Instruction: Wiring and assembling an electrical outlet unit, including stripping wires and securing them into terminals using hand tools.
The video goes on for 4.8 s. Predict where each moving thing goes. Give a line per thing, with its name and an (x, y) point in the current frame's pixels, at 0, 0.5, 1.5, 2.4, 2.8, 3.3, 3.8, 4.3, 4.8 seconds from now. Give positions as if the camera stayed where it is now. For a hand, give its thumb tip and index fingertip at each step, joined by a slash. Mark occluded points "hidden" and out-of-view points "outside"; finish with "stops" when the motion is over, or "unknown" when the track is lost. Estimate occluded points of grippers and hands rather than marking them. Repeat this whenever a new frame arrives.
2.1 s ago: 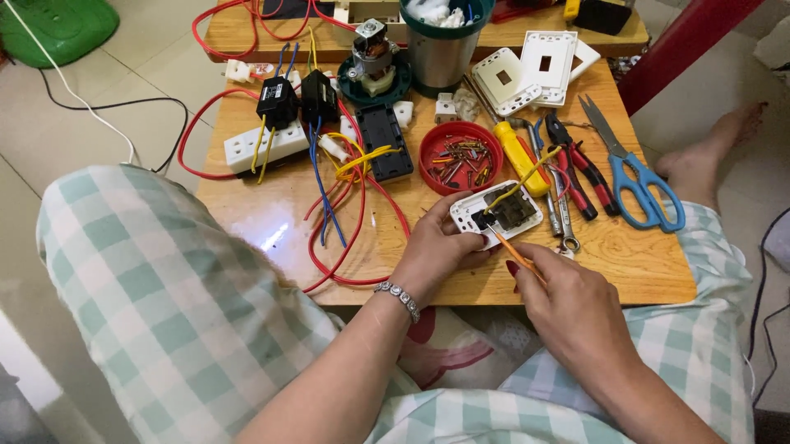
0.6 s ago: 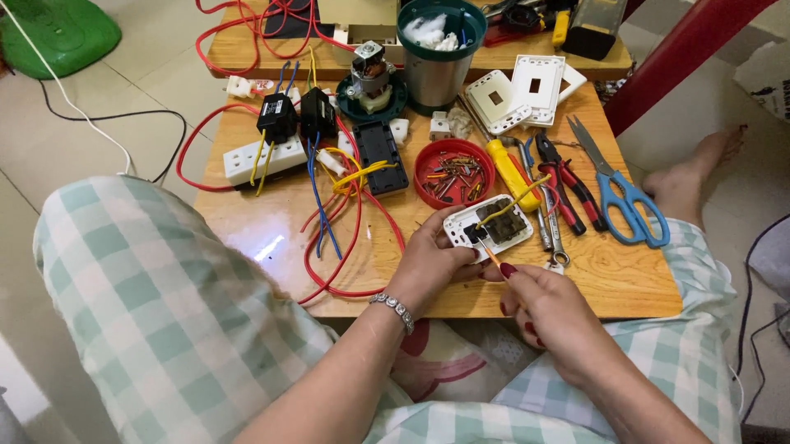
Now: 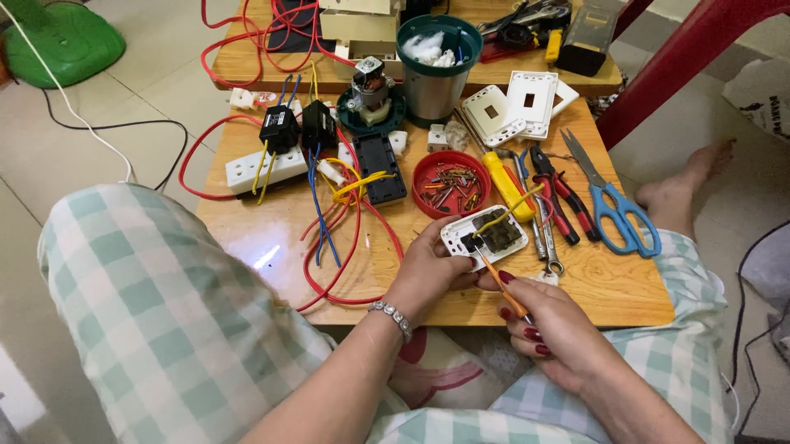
white outlet unit with attached yellow lead: (485, 238) (484, 238) (499, 221) (481, 222) (490, 226) (485, 228) (500, 214) (500, 214) (494, 231)
small orange screwdriver: (505, 289) (529, 270) (537, 233) (522, 231) (540, 237) (527, 239) (541, 238) (535, 266) (536, 245)
left hand: (465, 266)/(462, 220) (465, 254)/(470, 241) (478, 211)/(460, 187) (468, 199)/(457, 202) (442, 182)/(452, 197) (450, 219)/(449, 215) (453, 202)/(467, 202) (500, 221)/(479, 189) (444, 262)/(438, 248)
right hand: (511, 284)/(482, 285) (515, 287)/(510, 279) (511, 241)/(510, 245) (498, 250)/(500, 250) (509, 253)/(523, 223) (522, 267)/(524, 218) (524, 253)/(530, 223) (527, 234)/(508, 240) (516, 254)/(527, 223)

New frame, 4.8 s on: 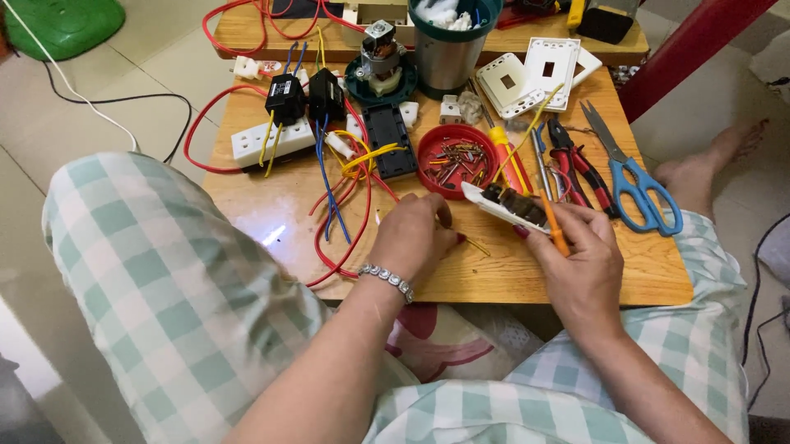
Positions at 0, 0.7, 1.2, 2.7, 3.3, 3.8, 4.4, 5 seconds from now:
white outlet unit with attached yellow lead: (507, 207) (505, 222) (507, 222) (504, 222) stops
small orange screwdriver: (552, 222) (542, 224) (576, 215) (588, 192) (560, 173) (550, 184) (541, 188) (531, 190)
short yellow wire: (475, 244) (503, 236) (524, 230) (542, 207) (516, 192) (512, 193) stops
left hand: (453, 239)/(447, 225) (448, 266)/(452, 262) (492, 251)/(500, 239) (473, 235)/(473, 200) (479, 235)/(478, 216) stops
right hand: (530, 231)/(542, 199) (526, 254)/(544, 207) (540, 231)/(539, 220) (546, 207)/(545, 197) (530, 193)/(530, 184) (524, 201)/(521, 185) (518, 206)/(516, 190) (518, 210)/(513, 197)

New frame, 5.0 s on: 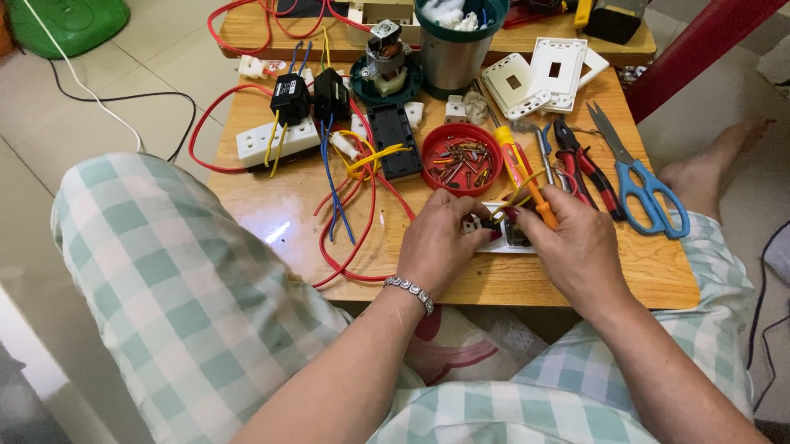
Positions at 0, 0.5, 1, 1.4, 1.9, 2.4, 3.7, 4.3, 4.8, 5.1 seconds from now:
small orange screwdriver: (538, 195) (545, 202) (543, 204) (537, 204) (562, 232) (554, 246) (518, 302) (518, 305) stops
left hand: (486, 238)/(484, 220) (489, 236)/(490, 214) (478, 224)/(486, 216) (489, 228)/(494, 210) stops
right hand: (524, 215)/(520, 202) (528, 215)/(530, 194) (526, 213)/(529, 205) (522, 214)/(523, 205) (546, 245)/(544, 237) (546, 266)/(551, 248) (514, 300)/(503, 290) (508, 295)/(501, 287) (510, 295)/(501, 287) (514, 292)/(496, 283)

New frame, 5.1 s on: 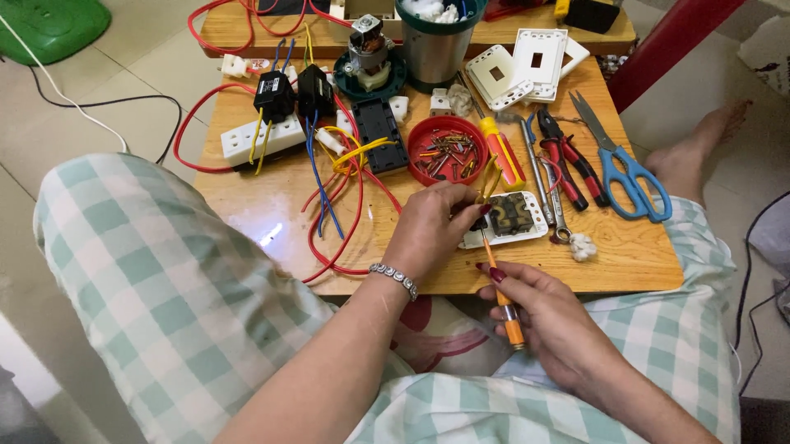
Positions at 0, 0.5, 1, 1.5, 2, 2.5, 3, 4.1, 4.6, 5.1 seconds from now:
small orange screwdriver: (502, 294) (509, 287) (508, 286) (504, 279) (499, 268) (496, 262) (494, 263) (507, 279) (499, 266) (497, 265)
right hand: (502, 278)/(485, 270) (506, 271)/(488, 274) (506, 263)/(476, 269) (494, 269)/(483, 268) (491, 271)/(485, 271) (494, 269)/(483, 277) (501, 262)/(473, 269) (504, 259)/(477, 260) (495, 266)/(484, 269) (500, 259)/(478, 266)

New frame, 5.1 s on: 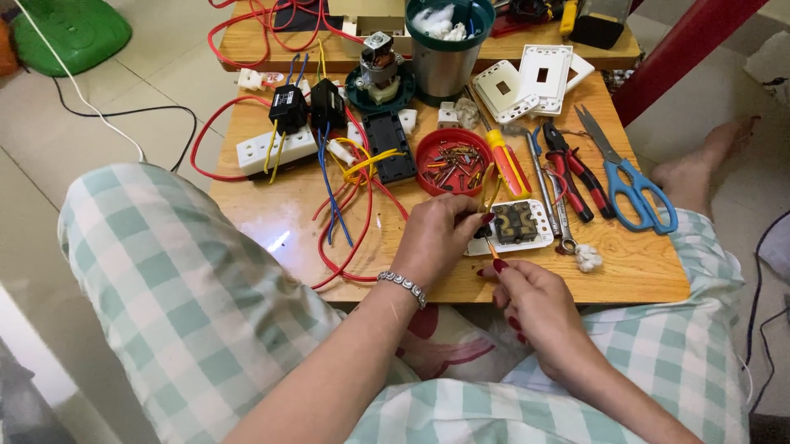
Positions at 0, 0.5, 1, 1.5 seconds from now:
white outlet unit with attached yellow lead: (509, 227) (508, 227) (514, 236) (504, 246)
small orange screwdriver: (502, 274) (510, 284) (571, 247) (538, 212)
short yellow wire: (494, 196) (495, 196) (505, 204) (505, 210)
left hand: (479, 220)/(478, 212) (481, 220)/(477, 214) (492, 231)/(491, 223) (485, 241)/(488, 232)
right hand: (505, 269)/(483, 275) (508, 265)/(488, 270) (548, 262)/(538, 262) (501, 226)/(502, 209)

